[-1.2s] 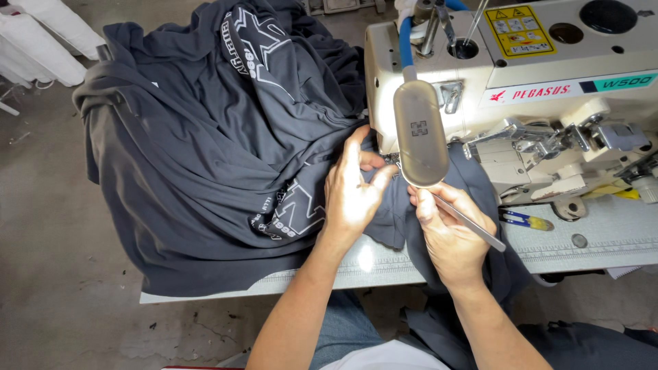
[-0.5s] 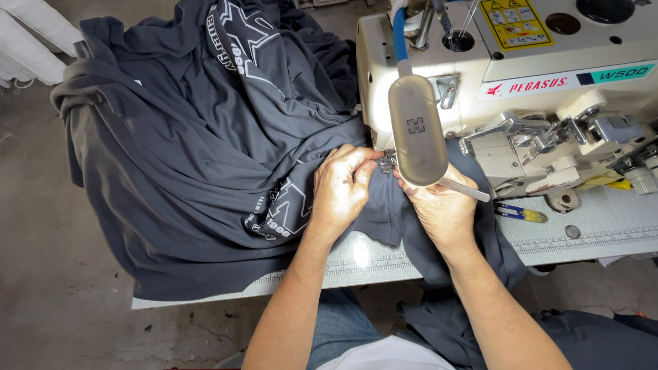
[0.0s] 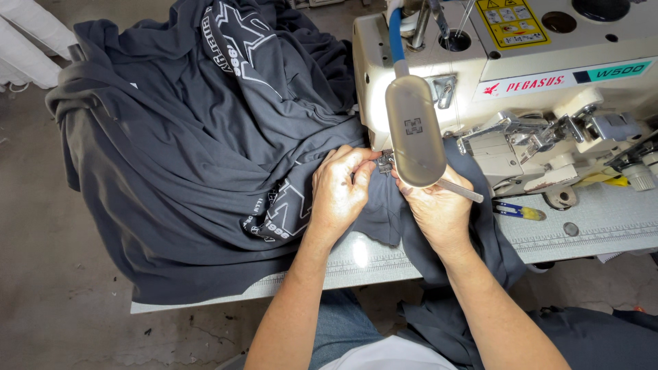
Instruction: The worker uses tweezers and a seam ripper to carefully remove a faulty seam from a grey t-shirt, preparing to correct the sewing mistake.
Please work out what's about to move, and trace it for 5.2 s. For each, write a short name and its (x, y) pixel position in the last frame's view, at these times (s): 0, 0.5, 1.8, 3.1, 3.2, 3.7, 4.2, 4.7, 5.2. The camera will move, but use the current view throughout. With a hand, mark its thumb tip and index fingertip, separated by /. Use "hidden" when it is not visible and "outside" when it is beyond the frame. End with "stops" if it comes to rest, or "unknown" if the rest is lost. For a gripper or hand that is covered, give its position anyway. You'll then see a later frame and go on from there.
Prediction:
metal tweezers: (441, 183) (439, 183) (437, 198) (426, 196) (426, 196) (426, 198) (426, 197) (428, 198) (422, 198)
left hand: (372, 169)/(381, 160) (373, 169)/(381, 160) (371, 169)/(378, 161) (368, 169)/(374, 159) (368, 169)/(374, 159) (360, 158)/(368, 153) (372, 164)/(368, 166) (375, 160)/(372, 163) (367, 160)/(370, 157)

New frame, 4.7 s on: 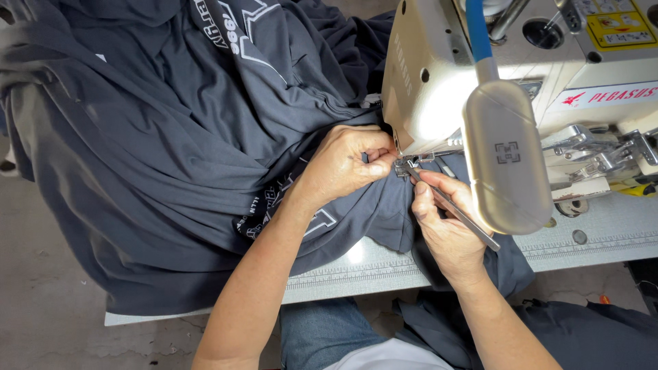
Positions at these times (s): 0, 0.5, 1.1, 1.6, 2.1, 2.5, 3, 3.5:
metal tweezers: (453, 209) (448, 209) (445, 211) (433, 215) (420, 237) (398, 213) (394, 203) (403, 207)
left hand: (396, 163)/(392, 166) (388, 163)/(392, 160) (378, 184)/(387, 146) (382, 187)/(384, 139) (387, 185)/(380, 140) (381, 182)/(376, 142) stops
right hand: (420, 189)/(428, 178) (419, 189)/(426, 180) (418, 191)/(426, 182) (408, 192)/(413, 183) (406, 214)/(415, 205) (386, 196)/(388, 179) (383, 183)/(383, 172) (384, 188)/(389, 173)

